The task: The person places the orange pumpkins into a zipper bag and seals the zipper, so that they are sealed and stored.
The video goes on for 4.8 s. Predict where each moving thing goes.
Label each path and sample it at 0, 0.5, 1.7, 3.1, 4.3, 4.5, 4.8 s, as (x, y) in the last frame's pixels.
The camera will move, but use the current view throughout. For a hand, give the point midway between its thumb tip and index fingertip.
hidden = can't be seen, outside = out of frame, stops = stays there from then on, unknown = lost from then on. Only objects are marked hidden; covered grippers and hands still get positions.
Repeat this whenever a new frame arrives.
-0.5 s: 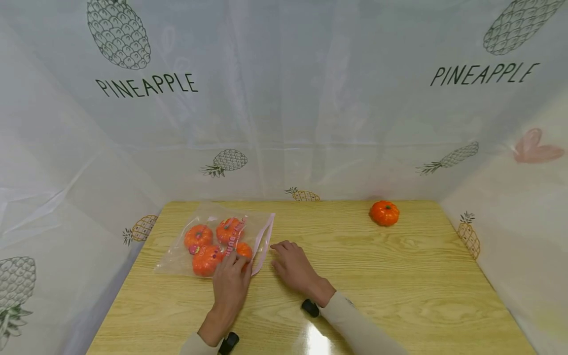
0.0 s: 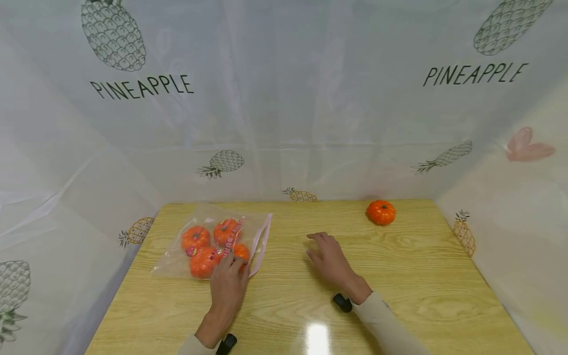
small orange pumpkin: (381, 212) (381, 212) (381, 212) (380, 212) (356, 224) (347, 228) (334, 235)
right hand: (309, 247) (345, 234) (392, 221) (389, 215) (365, 227) (354, 232) (340, 238)

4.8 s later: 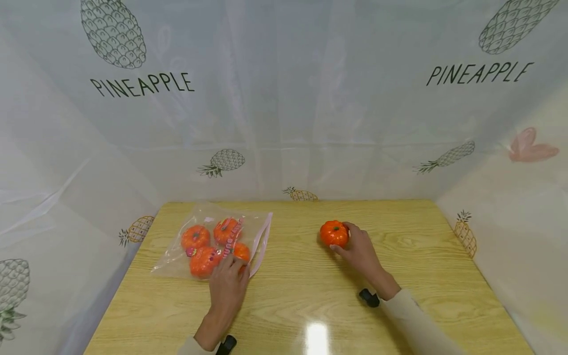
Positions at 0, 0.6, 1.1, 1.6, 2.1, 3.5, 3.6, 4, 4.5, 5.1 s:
small orange pumpkin: (335, 235) (302, 247) (283, 247) (271, 244) (262, 241) (256, 236) (254, 235) (250, 233) (244, 232) (243, 232)
right hand: (341, 238) (308, 250) (287, 250) (273, 247) (264, 244) (265, 244) (264, 243) (261, 242) (257, 246) (263, 249)

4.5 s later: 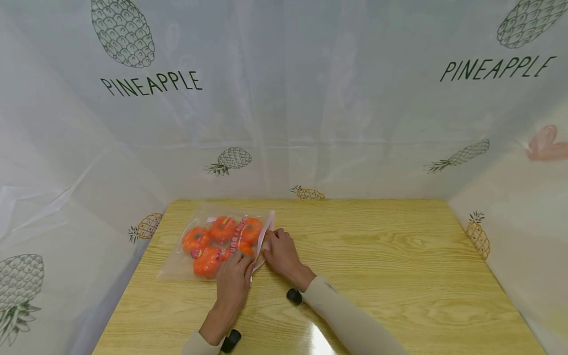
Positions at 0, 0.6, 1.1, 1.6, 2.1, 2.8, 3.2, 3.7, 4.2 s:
left hand: (255, 267) (255, 269) (255, 271) (256, 278) (256, 287) (251, 289) stops
right hand: (264, 245) (270, 248) (273, 258) (273, 261) (272, 264) (270, 267) (265, 272) (255, 282) (252, 283)

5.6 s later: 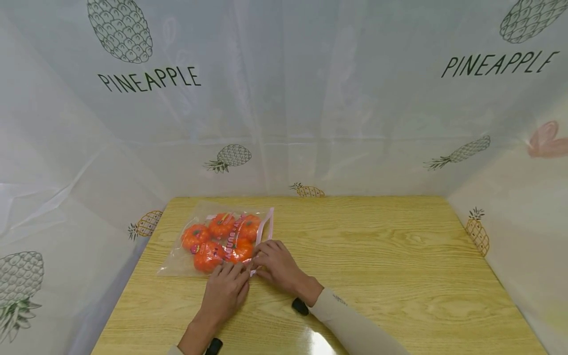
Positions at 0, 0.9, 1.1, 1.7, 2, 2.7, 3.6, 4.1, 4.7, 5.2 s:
clear zipper bag with pink seal: (219, 243) (220, 243) (221, 244) (224, 245) (224, 245) (228, 247) (231, 246) stops
right hand: (252, 276) (253, 278) (256, 272) (260, 267) (261, 267) (266, 256) (271, 251) (274, 243) (278, 240) (278, 238)

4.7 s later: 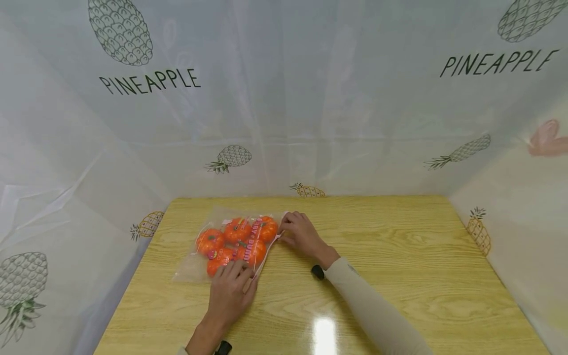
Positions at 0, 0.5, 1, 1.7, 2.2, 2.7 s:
right hand: (279, 240) (278, 238) (284, 232) (285, 229) (285, 224) (287, 217)

